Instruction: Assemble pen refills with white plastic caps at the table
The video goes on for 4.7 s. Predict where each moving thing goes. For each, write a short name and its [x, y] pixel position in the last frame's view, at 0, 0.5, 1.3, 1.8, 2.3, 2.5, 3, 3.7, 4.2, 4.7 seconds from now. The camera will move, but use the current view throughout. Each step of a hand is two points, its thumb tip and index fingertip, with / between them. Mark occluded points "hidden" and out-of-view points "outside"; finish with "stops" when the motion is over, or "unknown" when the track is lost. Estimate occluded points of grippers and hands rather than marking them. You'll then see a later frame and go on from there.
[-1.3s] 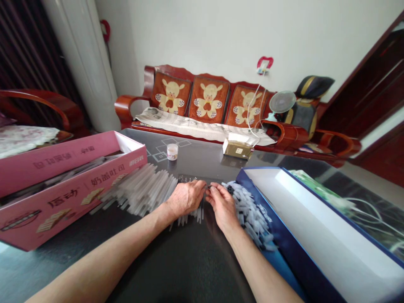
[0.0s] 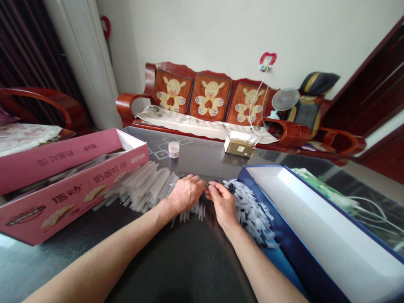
translucent pen barrel with refill: [203, 185] [202, 184] [203, 185] [203, 185] [203, 183] [202, 173] [201, 171] [193, 170] [198, 172] [200, 178]
left hand: [204, 187]/[201, 189] [204, 186]/[202, 186] [205, 188]/[202, 189] [205, 189]/[203, 189] [207, 188]/[206, 184] [205, 180]/[203, 181] [207, 176]/[206, 172] [196, 175]/[196, 166] [200, 174]/[203, 169] [200, 180]/[205, 177]
right hand: [210, 186]/[209, 183] [210, 186]/[208, 184] [211, 184]/[208, 190] [211, 184]/[207, 191] [214, 183]/[209, 190] [220, 181]/[215, 186] [204, 190]/[200, 191] [215, 190]/[211, 186] [233, 184]/[229, 182] [222, 188]/[224, 189]

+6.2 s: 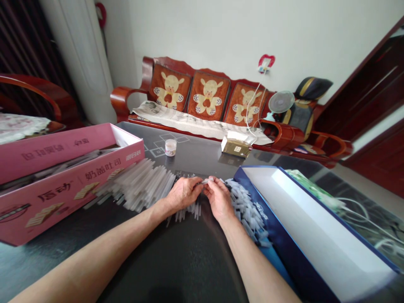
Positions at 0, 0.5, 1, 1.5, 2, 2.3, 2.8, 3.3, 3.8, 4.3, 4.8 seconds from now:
translucent pen barrel with refill: [198, 184] [198, 184] [200, 185] [261, 169] [260, 190] stops
white plastic pen cap: [206, 181] [204, 183] [205, 185] [274, 175] hidden hidden hidden hidden hidden hidden hidden
black ink pen refill: hidden hidden hidden hidden hidden hidden hidden hidden [207, 191] [202, 181] [199, 179]
left hand: [202, 185]/[204, 187] [201, 185]/[197, 192] [200, 188]/[197, 190] [196, 176]/[202, 158] [192, 176]/[199, 164] [188, 172]/[194, 164] [188, 173]/[192, 169] [188, 175]/[193, 172] [192, 179]/[196, 176] [204, 183]/[202, 184] [200, 178]/[198, 185]
right hand: [210, 181]/[211, 180] [208, 180]/[210, 182] [208, 189]/[201, 184] [269, 178]/[262, 174] [271, 195]/[266, 193] [264, 193]/[258, 191] [216, 189]/[212, 184] [205, 196]/[202, 192] [209, 198]/[207, 194] [206, 187]/[207, 187] [202, 190]/[201, 190]

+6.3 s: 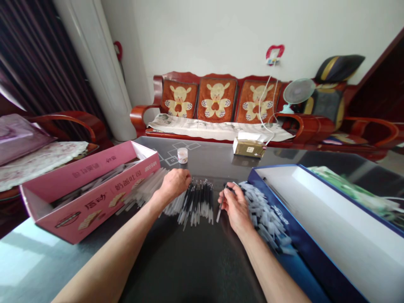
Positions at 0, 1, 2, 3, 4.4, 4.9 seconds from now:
black ink pen refill: [221, 205] [226, 195] [221, 190] hidden hidden hidden
translucent pen barrel: hidden [186, 173] [207, 189] [208, 192] [194, 189] [194, 190]
left hand: [191, 179]/[191, 181] [188, 180]/[190, 171] [209, 194]/[214, 192] [216, 195]/[213, 197] [208, 190]/[217, 183] [208, 192]/[217, 184]
right hand: [226, 189]/[227, 185] [226, 189]/[225, 187] [227, 190]/[223, 185] [224, 189]/[220, 190] [243, 196]/[237, 194] [249, 226]/[247, 214]

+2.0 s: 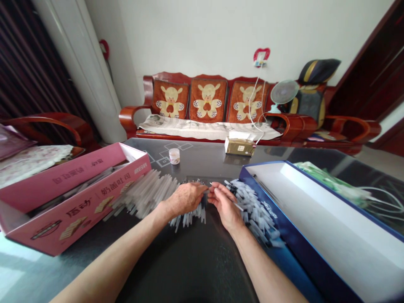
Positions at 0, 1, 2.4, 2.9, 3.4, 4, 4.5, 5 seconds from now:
translucent pen barrel: [198, 189] [200, 191] [185, 190] [185, 190] [186, 191] [187, 191] [189, 190] [195, 190]
small black pen end plug: hidden hidden hidden hidden hidden hidden [219, 186] [210, 186]
left hand: [201, 193]/[206, 191] [207, 194]/[204, 196] [200, 190]/[208, 182] [199, 191]/[208, 183] [200, 192]/[209, 184] [201, 191]/[208, 182] [203, 191]/[207, 183] [204, 191]/[207, 188]
right hand: [217, 188]/[214, 184] [215, 187]/[211, 189] [234, 193]/[228, 192] [240, 222]/[238, 211] [227, 200]/[228, 200] [228, 198]/[229, 199] [219, 187]/[219, 187] [212, 186]/[212, 183]

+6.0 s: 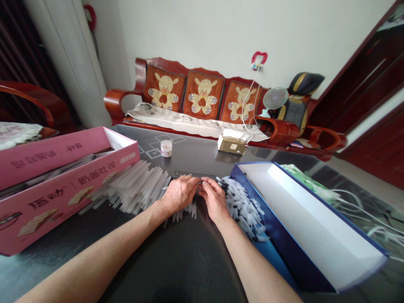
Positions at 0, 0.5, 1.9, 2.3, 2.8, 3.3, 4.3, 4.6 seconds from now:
translucent pen barrel: [186, 183] [182, 180] [186, 180] [193, 170] [188, 169] [191, 171] [194, 179] [194, 179]
left hand: [198, 185]/[199, 182] [196, 183]/[198, 181] [196, 185]/[197, 185] [196, 175]/[192, 182] [194, 170]/[194, 163] [192, 174]/[196, 170] [197, 180]/[202, 178] [197, 180]/[202, 178]
right hand: [204, 182]/[202, 179] [203, 180]/[201, 181] [203, 180]/[199, 184] [212, 178]/[207, 182] [190, 187]/[185, 192] [227, 195]/[227, 199] [214, 177]/[214, 180] [213, 176]/[213, 174]

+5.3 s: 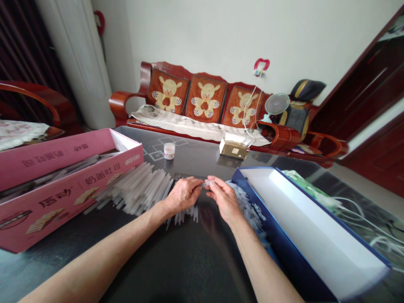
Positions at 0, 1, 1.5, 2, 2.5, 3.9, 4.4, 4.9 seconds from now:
translucent pen barrel: [197, 184] [199, 185] [204, 185] [269, 186] [266, 194] stops
left hand: [200, 187]/[206, 186] [196, 191]/[202, 191] [199, 188]/[206, 180] [182, 172]/[186, 161] [163, 158]/[166, 156] [169, 187]/[170, 185] [180, 176]/[185, 175] [190, 171]/[188, 168]
right hand: [211, 182]/[209, 178] [209, 183]/[209, 182] [210, 187]/[206, 185] [278, 194]/[278, 197] [267, 183]/[264, 184] [204, 205]/[197, 200] [208, 202]/[202, 198] [206, 203]/[203, 202]

